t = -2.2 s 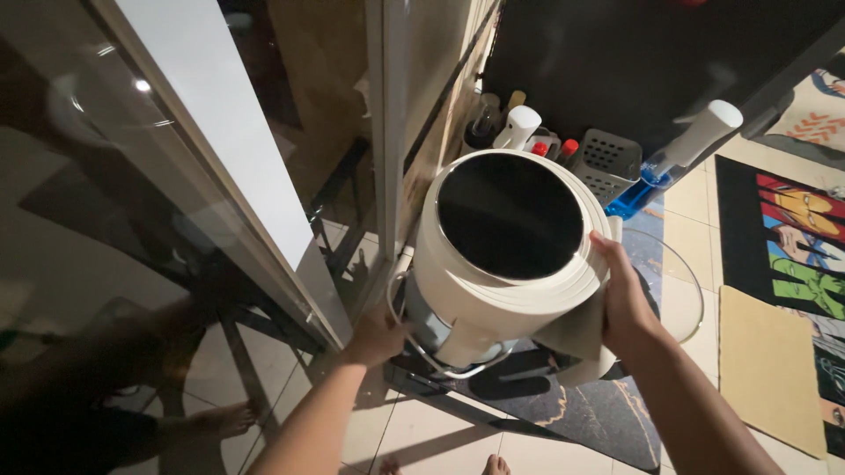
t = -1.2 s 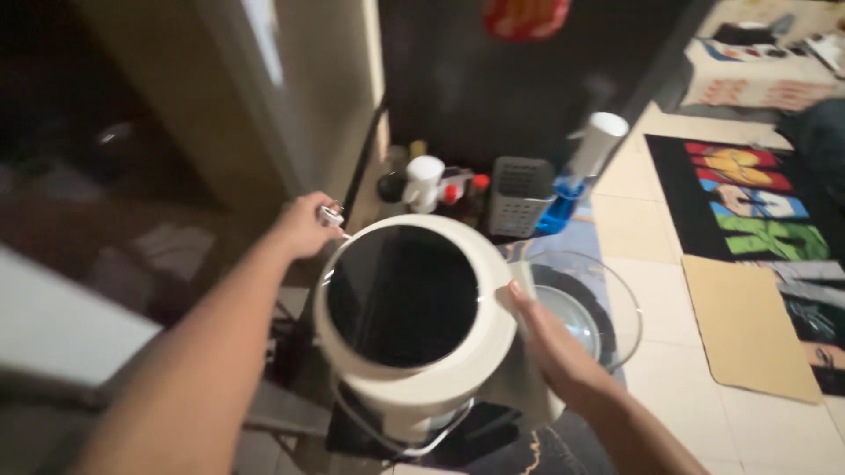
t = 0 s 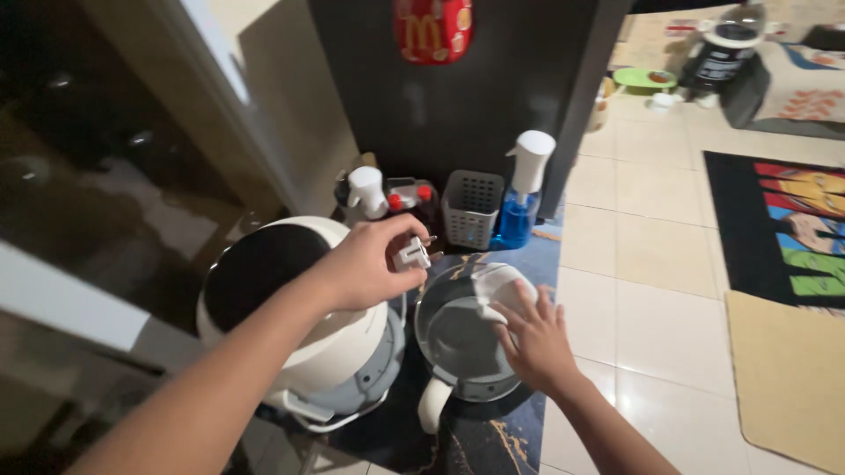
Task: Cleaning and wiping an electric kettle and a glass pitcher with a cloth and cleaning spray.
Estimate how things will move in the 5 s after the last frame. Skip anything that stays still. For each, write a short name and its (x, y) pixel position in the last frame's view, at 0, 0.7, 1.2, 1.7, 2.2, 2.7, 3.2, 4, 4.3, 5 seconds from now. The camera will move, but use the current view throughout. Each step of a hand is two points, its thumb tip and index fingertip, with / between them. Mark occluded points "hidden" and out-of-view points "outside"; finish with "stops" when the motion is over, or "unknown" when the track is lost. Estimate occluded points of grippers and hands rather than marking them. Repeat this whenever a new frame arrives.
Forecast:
white electric kettle with black top: (301, 317) (302, 304) (295, 305) (293, 300) (307, 303) (294, 307) (323, 301) (316, 319) (302, 329) (267, 336)
white power cord with plug: (413, 255) (432, 268) (450, 292) (510, 345) (515, 443) (395, 285) (352, 288) (342, 323) (366, 341) (211, 350)
left hand: (422, 277)/(424, 246) (370, 321)/(348, 240) (334, 312)/(307, 242) (334, 318)/(306, 244) (347, 330)/(324, 255) (266, 426)/(239, 393) (298, 405)/(285, 377) (282, 422)/(280, 397) (254, 440)/(265, 401) (155, 360)/(158, 345)
right hand: (498, 326)/(493, 301) (410, 276)/(407, 264) (408, 296)/(407, 289) (454, 347)/(445, 343) (462, 417)/(454, 418) (362, 299)/(380, 320) (331, 309)/(344, 297) (319, 344)/(341, 329) (354, 364)/(355, 357) (292, 405)/(324, 423)

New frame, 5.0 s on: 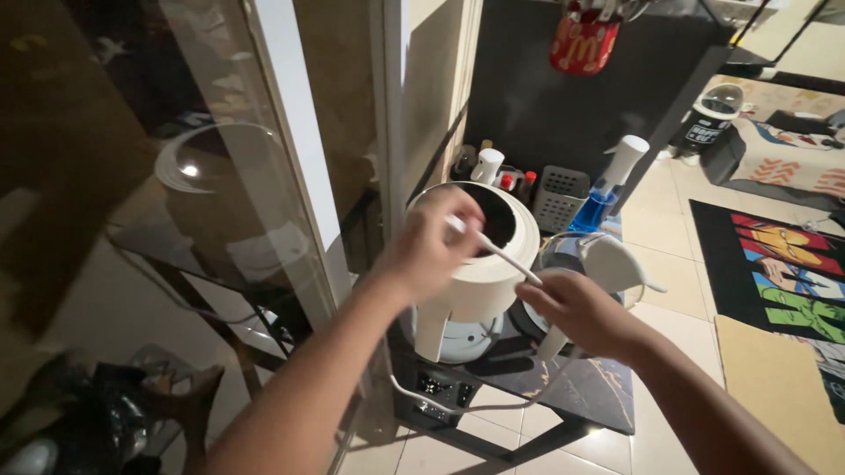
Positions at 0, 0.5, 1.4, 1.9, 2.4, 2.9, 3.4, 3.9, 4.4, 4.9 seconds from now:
white power cord with plug: (482, 241) (566, 283) outside outside outside (749, 342) (789, 171) (690, 143) (657, 132) (595, 96)
left hand: (484, 228)/(476, 222) (608, 323)/(582, 237) (399, 357)/(397, 344) (400, 353)/(402, 342) (417, 373)/(416, 369) (411, 368)/(410, 363) (384, 351)/(387, 347) (387, 317)/(391, 292) (394, 334)/(394, 333) (442, 381)/(408, 346)
right hand: (522, 296)/(534, 318) (582, 328)/(581, 363) outside outside outside/(840, 384) (831, 278)/(802, 314) (760, 193)/(741, 245) (664, 168)/(664, 218) (613, 162)/(607, 182) (568, 133)/(567, 155)

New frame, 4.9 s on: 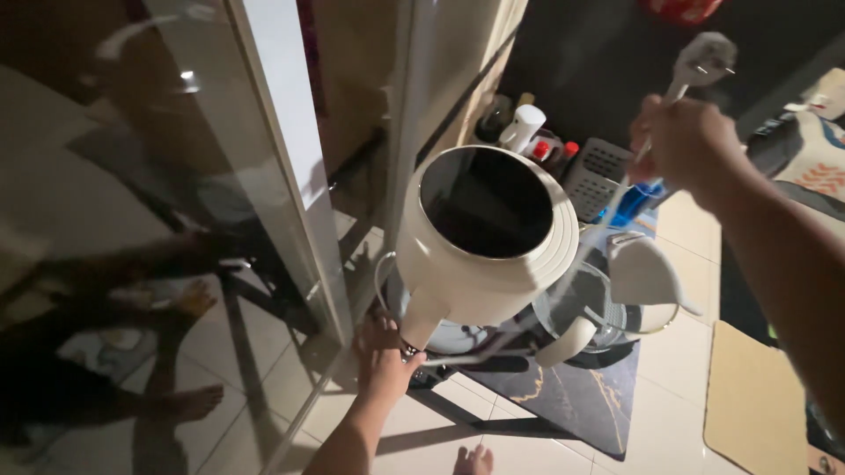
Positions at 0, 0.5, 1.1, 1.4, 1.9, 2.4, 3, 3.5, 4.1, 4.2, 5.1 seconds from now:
white electric kettle with black top: (483, 244) (483, 244) (483, 244) (483, 244) (483, 244) (483, 244) (483, 244) (483, 244) (483, 244) (483, 244) (506, 231)
white power cord with plug: (702, 62) (599, 87) (550, 139) (562, 141) (583, 130) (554, 105) (483, 88) (405, 105) (370, 142) (361, 151) (389, 247)
left hand: (424, 360)/(394, 317) (443, 358)/(415, 346) (540, 344)/(531, 349) (637, 156)/(649, 63) (595, 140)/(586, 126) (573, 109)/(566, 97) (518, 90)/(511, 86) (425, 94)/(423, 99) (371, 130)/(371, 139) (362, 140)/(362, 151) (385, 263)/(369, 259)
right hand: (647, 108)/(635, 137) (563, 119)/(560, 133) (525, 145)/(517, 150) (536, 151)/(528, 139) (556, 164)/(555, 145) (504, 322)/(507, 326) (467, 334)/(480, 328) (471, 300)/(471, 302) (492, 245)/(469, 272) (499, 237)/(472, 265) (485, 154)/(492, 156)

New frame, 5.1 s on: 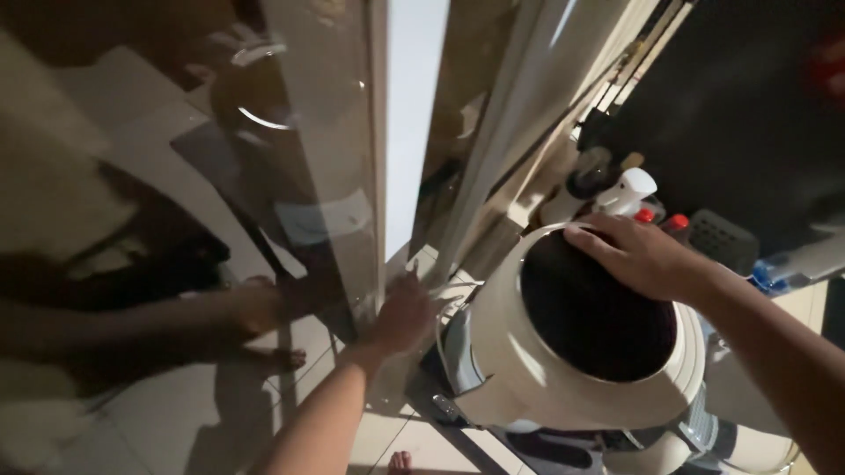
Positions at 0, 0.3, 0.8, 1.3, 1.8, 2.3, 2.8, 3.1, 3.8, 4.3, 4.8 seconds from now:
white electric kettle with black top: (584, 330) (568, 344) (575, 334) (573, 339) (580, 347) (554, 342) (565, 312) (560, 317) (561, 323) (581, 312) (574, 309)
white power cord with plug: (442, 290) (424, 316) (433, 326) (438, 331) (442, 358) (428, 355) (436, 352) (426, 394) (439, 395) stops
left hand: (435, 308)/(420, 299) (408, 335)/(407, 327) (417, 368)/(407, 334) (409, 357)/(410, 329) (451, 399)/(441, 376) (445, 370)/(446, 367) (457, 339)/(438, 325) (447, 335)/(458, 328) (463, 318)/(452, 335) (463, 306)/(465, 334) (453, 322)/(462, 340)
right hand: (571, 231)/(576, 225) (552, 240)/(562, 225) (555, 224)/(566, 204) (543, 220)/(563, 205) (569, 228)/(582, 214) (628, 315)/(686, 308) (590, 394)/(583, 391) (554, 393)/(551, 386) (558, 390)/(554, 379) (560, 380)/(558, 368) (566, 381)/(562, 367)

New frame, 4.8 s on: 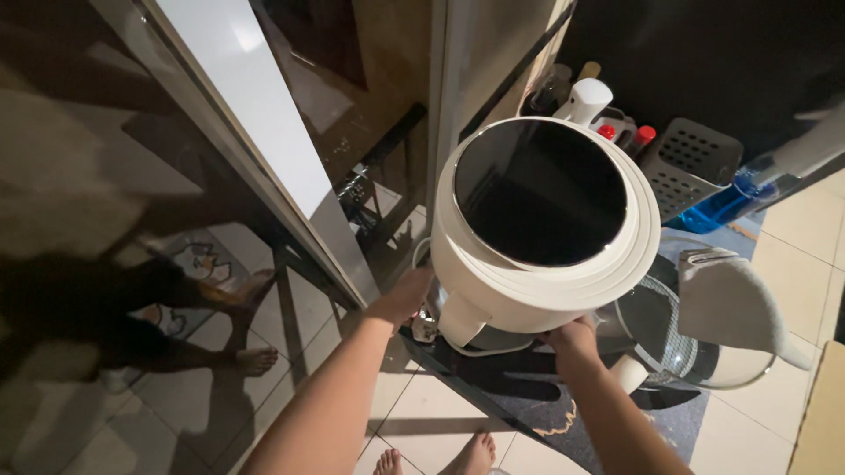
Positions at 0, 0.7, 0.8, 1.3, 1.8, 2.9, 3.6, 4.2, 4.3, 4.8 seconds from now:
white electric kettle with black top: (541, 231) (524, 238) stops
white cloth: (729, 303) (729, 303) (729, 303) (729, 303) (729, 303) (812, 262) (613, 186) (654, 177) (599, 143) (636, 185)
left hand: (432, 263)/(445, 281) (400, 272)/(412, 269) (390, 241)/(406, 240) (496, 157)/(496, 159) (732, 234)/(743, 197) outside/(816, 237) (544, 159)/(491, 121) (552, 160)/(493, 127) stops
right hand: (550, 310)/(548, 299) (600, 311)/(579, 296) (618, 308)/(596, 290) (821, 328)/(793, 314) outside (787, 326)/(828, 274) (617, 227)/(602, 202) (666, 214)/(654, 176) (615, 174)/(596, 187) (666, 241)/(651, 182)

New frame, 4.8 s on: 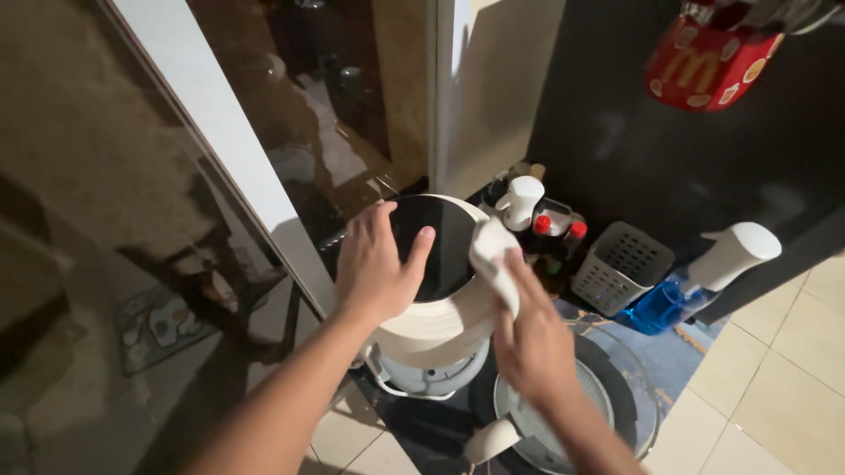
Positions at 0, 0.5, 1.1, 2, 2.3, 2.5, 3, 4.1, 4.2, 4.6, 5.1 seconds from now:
white cloth: (495, 261) (504, 262) (497, 200) (430, 332) (509, 280) (525, 256) (464, 281) (462, 238) (451, 234) (456, 306) (412, 251)
left hand: (427, 232)/(390, 202) (410, 284)/(381, 202) (339, 241)/(340, 210) (405, 239)/(409, 199) (408, 228)/(413, 193) (408, 228)/(411, 196) (385, 214)/(394, 192) (379, 310)/(385, 206) (381, 316)/(387, 202) (383, 315)/(388, 202) (385, 310)/(391, 212)
right hand: (507, 309)/(500, 260) (513, 299)/(515, 267) (500, 205)/(507, 215) (415, 384)/(393, 337) (511, 306)/(513, 306) (541, 246)/(524, 253) (458, 331)/(472, 275) (437, 266)/(445, 223) (419, 254)/(425, 212) (439, 362)/(426, 298) (368, 295)/(389, 236)

